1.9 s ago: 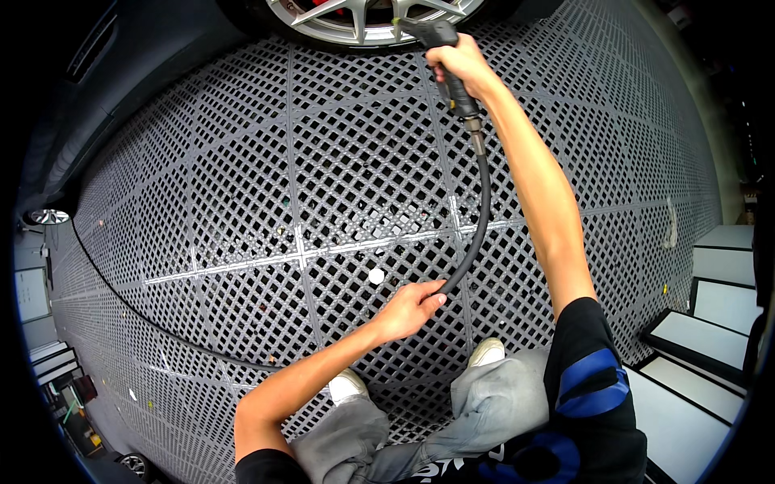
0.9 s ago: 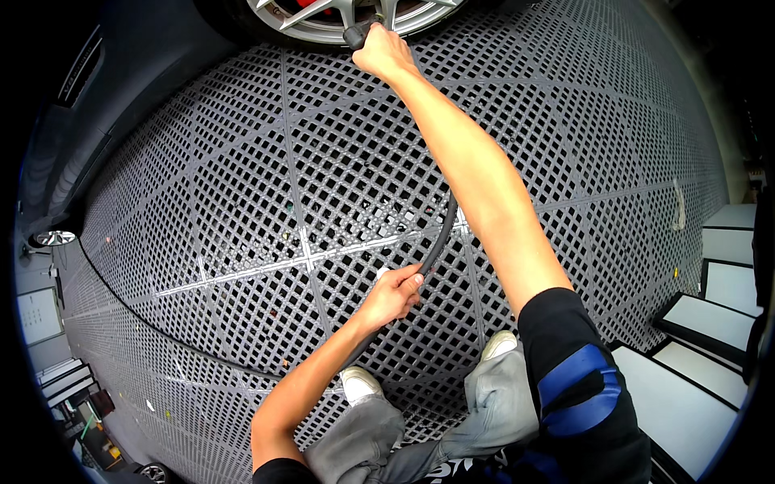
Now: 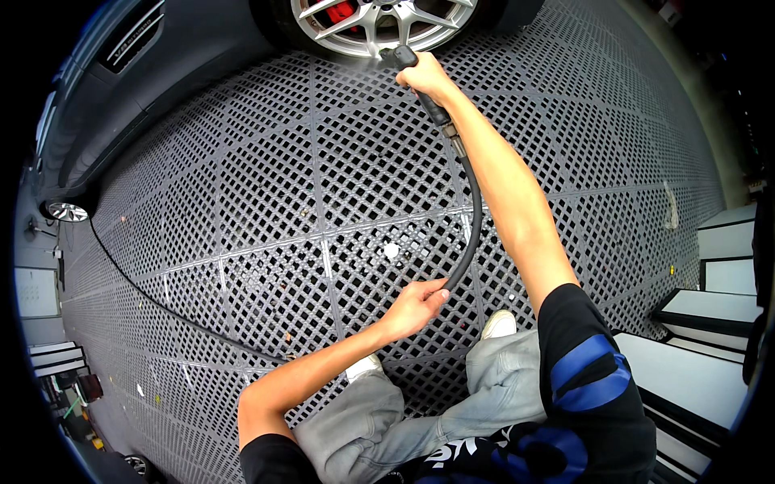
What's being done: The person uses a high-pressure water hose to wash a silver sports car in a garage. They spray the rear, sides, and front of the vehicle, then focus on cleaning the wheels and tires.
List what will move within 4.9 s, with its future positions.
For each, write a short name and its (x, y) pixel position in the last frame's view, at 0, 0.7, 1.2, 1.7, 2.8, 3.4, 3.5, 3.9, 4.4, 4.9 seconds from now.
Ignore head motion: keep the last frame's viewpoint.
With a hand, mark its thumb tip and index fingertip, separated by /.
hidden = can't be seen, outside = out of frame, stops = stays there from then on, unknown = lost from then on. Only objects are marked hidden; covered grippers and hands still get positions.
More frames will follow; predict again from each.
black pressure washer spray gun: (419, 82) (380, 98) (381, 96) (420, 89) (452, 113) (436, 111) (445, 104) (436, 86) (425, 51) (447, 24)
black high-pressure hose: (464, 266) (425, 300) (403, 319) (403, 327) (278, 273) (296, 311) (303, 307) (261, 297) (234, 318) (229, 307)
left hand: (448, 292)/(456, 282) (407, 342)/(422, 329) (383, 364)/(383, 357) (356, 365)/(357, 351) (115, 129)/(92, 80) (183, 176)/(148, 146) (199, 180)/(158, 144) (148, 194)/(118, 154) (100, 260)/(76, 210) (96, 263)/(70, 211)
right hand: (400, 82)/(400, 73) (357, 94)/(364, 75) (356, 90)/(367, 66) (402, 88)/(402, 84) (453, 100)/(451, 102) (433, 99)/(432, 104) (441, 88)/(440, 93) (432, 69)/(434, 73) (418, 36)/(420, 41) (440, 7)/(446, 13)

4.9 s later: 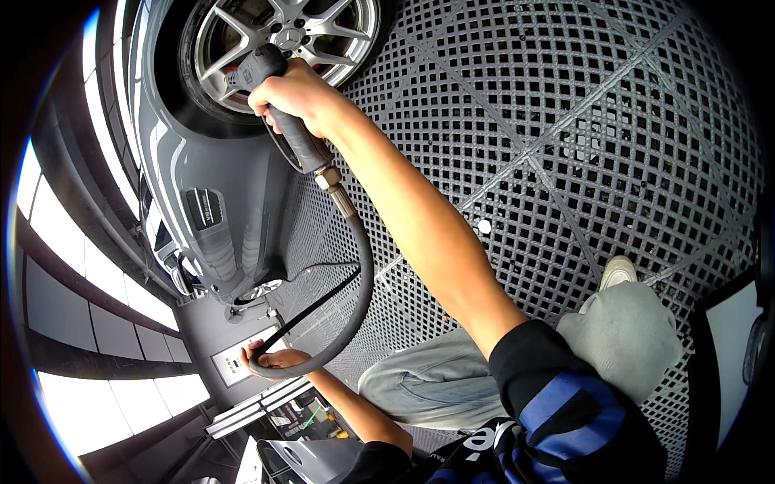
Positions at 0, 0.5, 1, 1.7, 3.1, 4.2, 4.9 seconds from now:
black pressure washer spray gun: (281, 103) (308, 89) (268, 110) (292, 78) (369, 14) outside outside
black high-pressure hose: (337, 346) (339, 337) (339, 340) (344, 324) (505, 249) (400, 254) (399, 251)
left hand: (257, 365)/(240, 349) (256, 356)/(244, 342) (256, 360)/(241, 348) (257, 347)/(240, 342) (425, 283)/(408, 275) (386, 267)/(367, 259) (394, 257)/(375, 250)
right hand: (258, 111)/(266, 106) (285, 100)/(291, 93) (240, 116)/(244, 101) (262, 82)/(263, 60) (373, 45)/(350, 32) outside outside

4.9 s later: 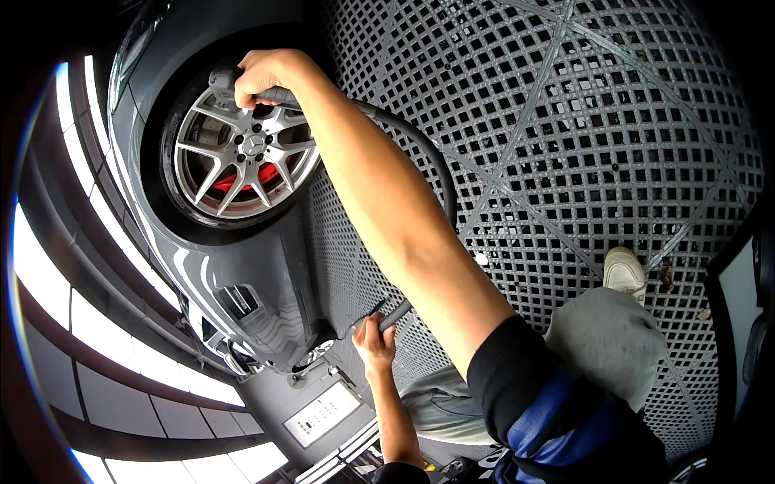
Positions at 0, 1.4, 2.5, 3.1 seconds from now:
black pressure washer spray gun: (248, 91) (283, 126) (330, 207) (310, 190)
black high-pressure hose: (400, 312) (429, 318) (543, 299) (527, 300)
left hand: (395, 320)/(381, 316) (415, 338)/(403, 334) (537, 309)/(529, 304) (527, 309)/(520, 305)
right hand: (252, 107)/(251, 103) (288, 143)/(286, 139) (328, 217)/(292, 195) (320, 203)/(283, 182)

